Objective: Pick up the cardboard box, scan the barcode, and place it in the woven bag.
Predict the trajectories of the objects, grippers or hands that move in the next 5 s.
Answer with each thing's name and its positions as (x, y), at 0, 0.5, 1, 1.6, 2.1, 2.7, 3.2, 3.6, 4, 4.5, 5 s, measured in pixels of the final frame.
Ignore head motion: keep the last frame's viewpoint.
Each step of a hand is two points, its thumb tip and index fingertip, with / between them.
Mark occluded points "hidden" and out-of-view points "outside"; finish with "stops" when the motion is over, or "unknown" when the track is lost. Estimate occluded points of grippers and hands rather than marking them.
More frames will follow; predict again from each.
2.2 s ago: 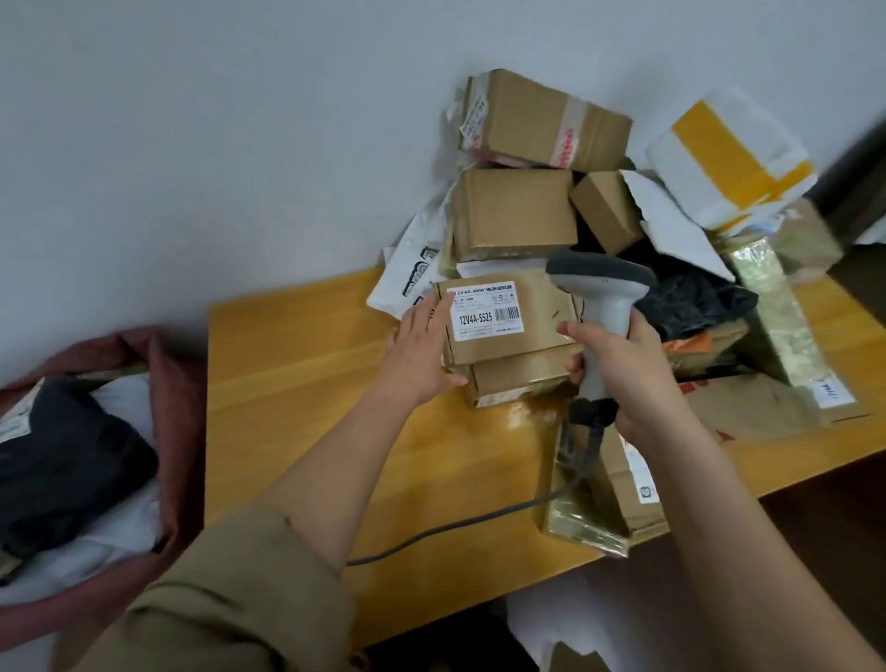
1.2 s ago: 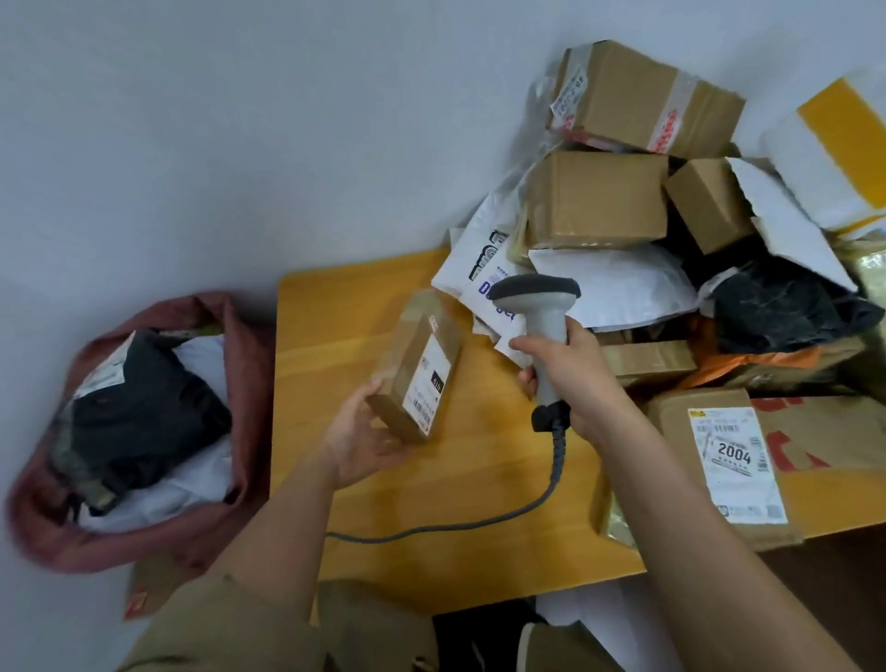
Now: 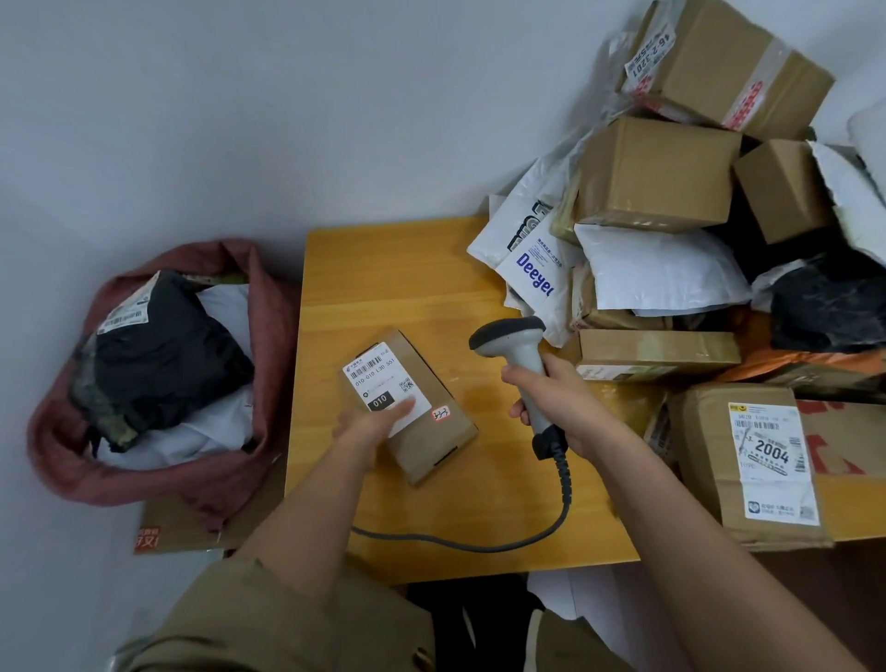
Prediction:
gray handheld barcode scanner: (522, 363) (472, 361) (460, 348) (479, 334) (480, 406) (349, 329) (257, 351) (245, 365) (235, 374) (265, 310) (293, 335)
flat cardboard box with 010 label: (410, 405) (414, 400) (413, 404) (411, 402) (410, 399) (271, 297) (166, 317) (168, 328) (163, 331) (198, 314) (235, 345)
red woven bag: (166, 381) (166, 381) (166, 381) (166, 381) (166, 381) (166, 381) (166, 381) (166, 381) (177, 380) (167, 370) (190, 371)
left hand: (419, 398)/(371, 414) (419, 420)/(378, 412) (414, 424)/(382, 424) (413, 425)/(384, 429) (412, 427)/(403, 434) (253, 335)/(234, 330) (166, 342)/(133, 338) (158, 359)/(132, 350) (151, 361)/(124, 353) (191, 337)/(168, 328) (208, 376)/(203, 387)
right hand: (501, 366)/(505, 368) (459, 340)/(453, 366) (446, 323)/(440, 356) (465, 312)/(458, 346) (465, 433)/(462, 413) (326, 350)/(332, 323) (239, 375)/(246, 363) (231, 387)/(231, 378) (220, 393)/(218, 383) (255, 334)/(227, 310) (275, 361)/(264, 345)

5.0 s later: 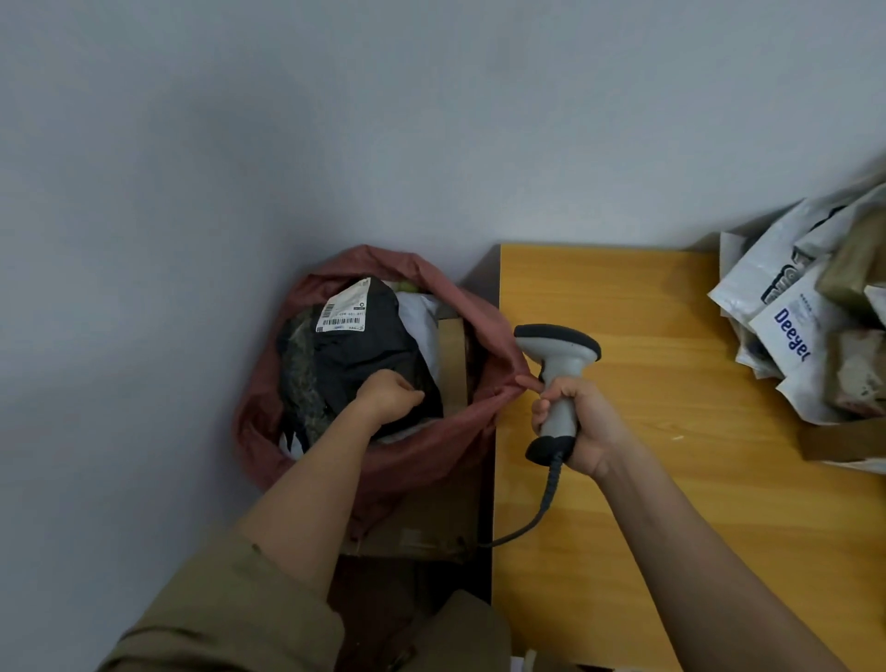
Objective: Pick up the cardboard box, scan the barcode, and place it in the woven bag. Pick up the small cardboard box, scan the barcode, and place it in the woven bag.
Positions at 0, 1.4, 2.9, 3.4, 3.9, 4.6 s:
gray handheld barcode scanner: (561, 374) (650, 415) outside outside outside outside
small cardboard box with 2004 label: hidden hidden outside outside (868, 527) outside
red woven bag: (378, 377) (364, 389) stops
left hand: (423, 393)/(415, 403) (514, 401)/(511, 407) outside/(851, 494) (782, 511)/(684, 436) (644, 435)/(567, 409) (672, 431)/(598, 412)
right hand: (537, 400)/(520, 378) (624, 434)/(618, 414) outside outside outside outside

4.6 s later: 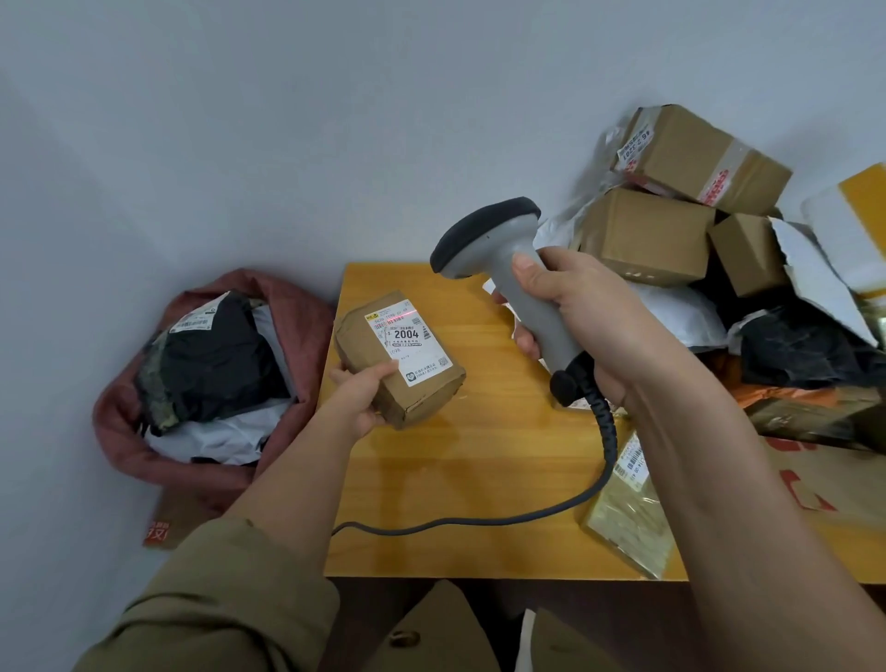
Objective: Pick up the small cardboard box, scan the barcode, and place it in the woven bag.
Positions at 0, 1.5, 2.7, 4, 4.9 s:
gray handheld barcode scanner: (518, 281) (325, 327) (318, 301) (359, 361) (723, 514)
small cardboard box with 2004 label: (400, 359) (205, 367) (244, 345) (279, 315) (279, 315)
red woven bag: (215, 385) (215, 385) (224, 366) (211, 382) (211, 382)
left hand: (400, 370)/(362, 365) (191, 367)/(164, 397) (238, 335)/(213, 333) (270, 336)/(263, 336) (593, 485)/(588, 484)
right hand: (507, 254)/(501, 279) (301, 349)/(290, 336) (294, 326)/(301, 294) (335, 380)/(336, 363) (690, 537)/(680, 505)

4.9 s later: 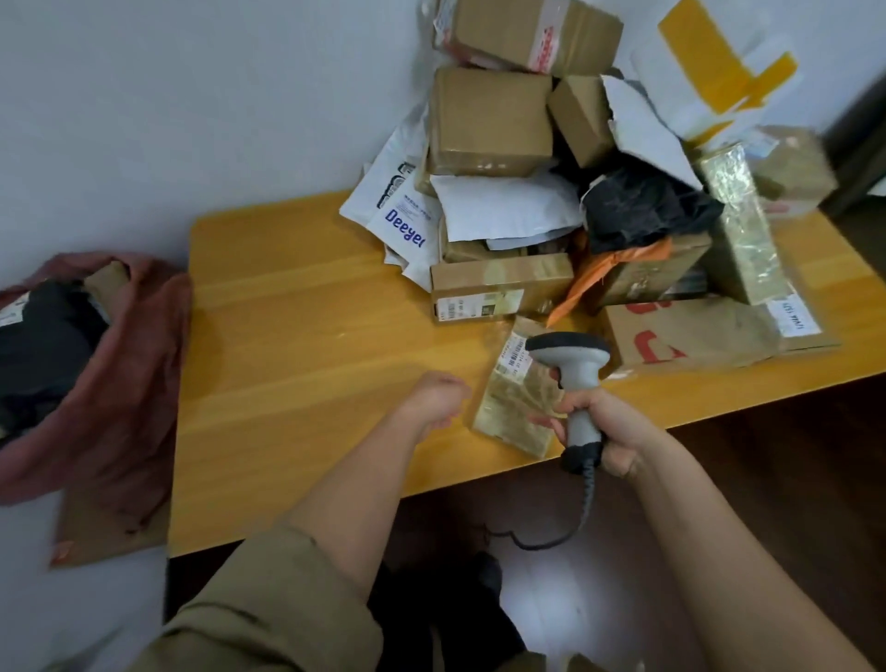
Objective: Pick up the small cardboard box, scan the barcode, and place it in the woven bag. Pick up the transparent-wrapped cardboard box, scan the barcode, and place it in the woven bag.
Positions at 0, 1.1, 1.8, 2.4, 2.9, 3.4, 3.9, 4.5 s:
gray handheld barcode scanner: (577, 384) (454, 386) (388, 316) (231, 177) (247, 112) (276, 137) (131, 199) (47, 210)
transparent-wrapped flat cardboard box: (519, 389) (370, 395) (311, 352) (198, 251) (194, 248) (195, 261) (48, 314) (58, 333)
left hand: (468, 388)/(468, 389) (309, 409)/(285, 416) (260, 395)/(250, 374) (173, 333)/(129, 303) (171, 328)/(130, 305) (179, 339)/(135, 319) (35, 382)/outside (53, 353)/(61, 381)
right hand: (549, 412)/(543, 386) (428, 419)/(430, 382) (369, 344)/(375, 327) (196, 131)/(221, 209) (187, 45)/(239, 159) (220, 75)/(252, 167) (43, 143)/(101, 207) outside/(52, 229)

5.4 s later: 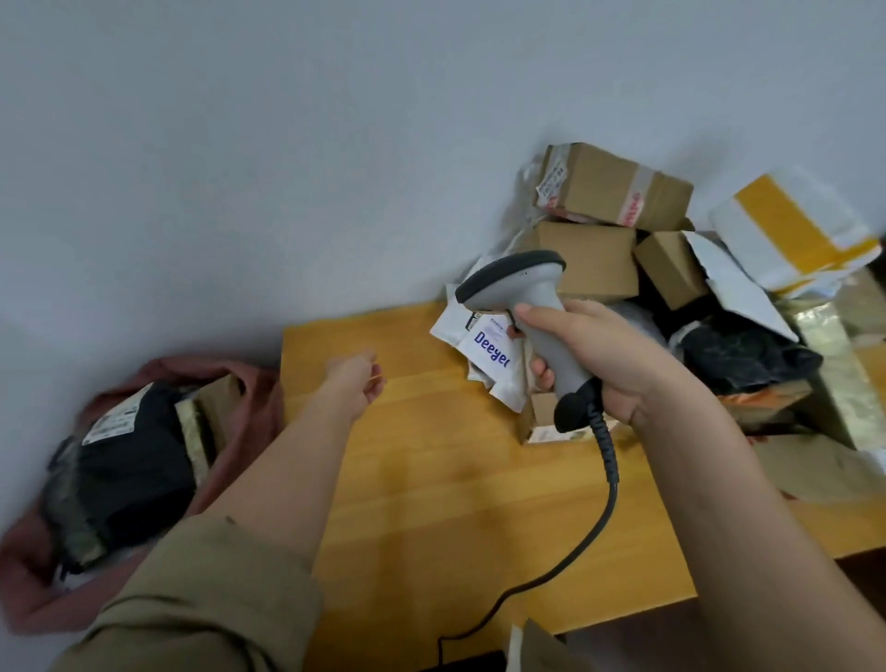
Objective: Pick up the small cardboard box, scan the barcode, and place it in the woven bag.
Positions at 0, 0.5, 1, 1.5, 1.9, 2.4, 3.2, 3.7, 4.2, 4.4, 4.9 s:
gray handheld barcode scanner: (537, 319) (714, 351) (651, 352) (533, 386) (534, 389) (514, 408) (471, 446) (473, 448) (448, 405) (436, 368) (469, 332)
small taped cardboard box with white-yellow label: (554, 418) (630, 408) (566, 472) (431, 481) (438, 490) (425, 466) (414, 484) (415, 473) (389, 472) (377, 465) (375, 454)
left hand: (374, 353)/(372, 358) (564, 438)/(546, 395) (493, 468)/(477, 459) (375, 489)/(370, 508) (379, 483)/(384, 478) (394, 483)/(361, 507) (411, 499)/(410, 506) (427, 513)/(422, 507) (402, 522)/(392, 506) (392, 512)/(381, 499) (392, 500)/(379, 487)
right hand: (510, 307)/(508, 323) (691, 342)/(679, 359) (630, 347)/(621, 361) (509, 386)/(507, 394) (507, 390)/(508, 400) (492, 410)/(492, 416) (457, 460)/(457, 445) (452, 458)/(462, 441) (430, 393)/(430, 412) (421, 352)/(416, 375) (445, 306)/(441, 335)

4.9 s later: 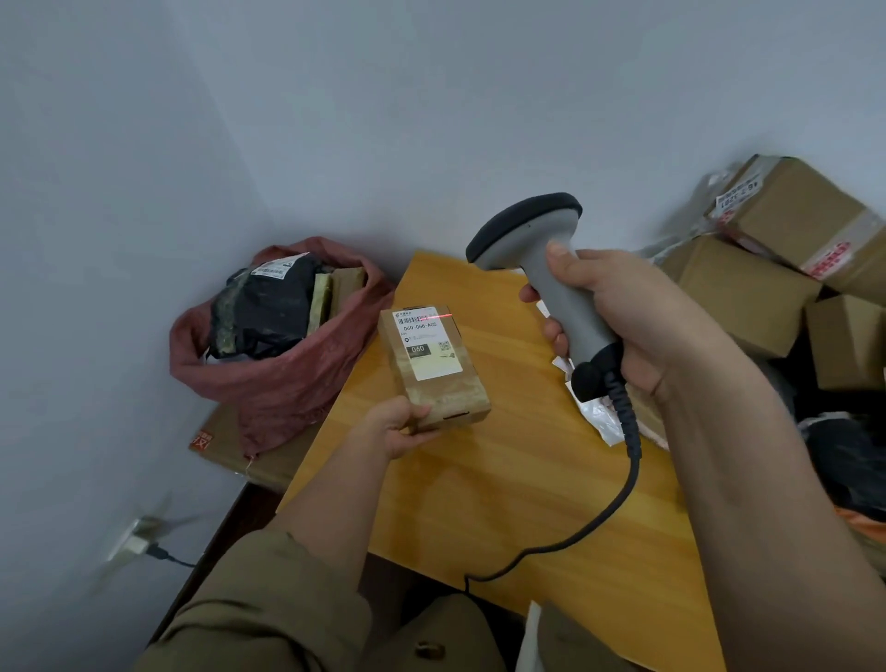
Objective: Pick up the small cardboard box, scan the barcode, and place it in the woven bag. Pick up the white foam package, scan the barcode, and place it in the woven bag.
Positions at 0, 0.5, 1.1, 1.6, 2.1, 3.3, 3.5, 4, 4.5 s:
gray handheld barcode scanner: (551, 277) (597, 272) (545, 277) (361, 236) (375, 233) outside outside outside outside
small taped cardboard box with white-yellow label: (433, 364) (459, 359) (405, 299) (211, 240) (196, 247) hidden hidden hidden hidden
white foam package with yellow tape: outside outside outside outside outside outside outside outside (864, 322)
left hand: (431, 417)/(427, 403) (449, 411)/(443, 399) (409, 341)/(406, 340) (259, 288)/(249, 287) (283, 298)/(286, 295) (841, 364)/(854, 350) outside outside outside
right hand: (539, 242)/(526, 271) (588, 232)/(565, 266) (521, 249)/(513, 281) (336, 221)/(346, 240) (352, 223)/(363, 238) outside outside outside outside

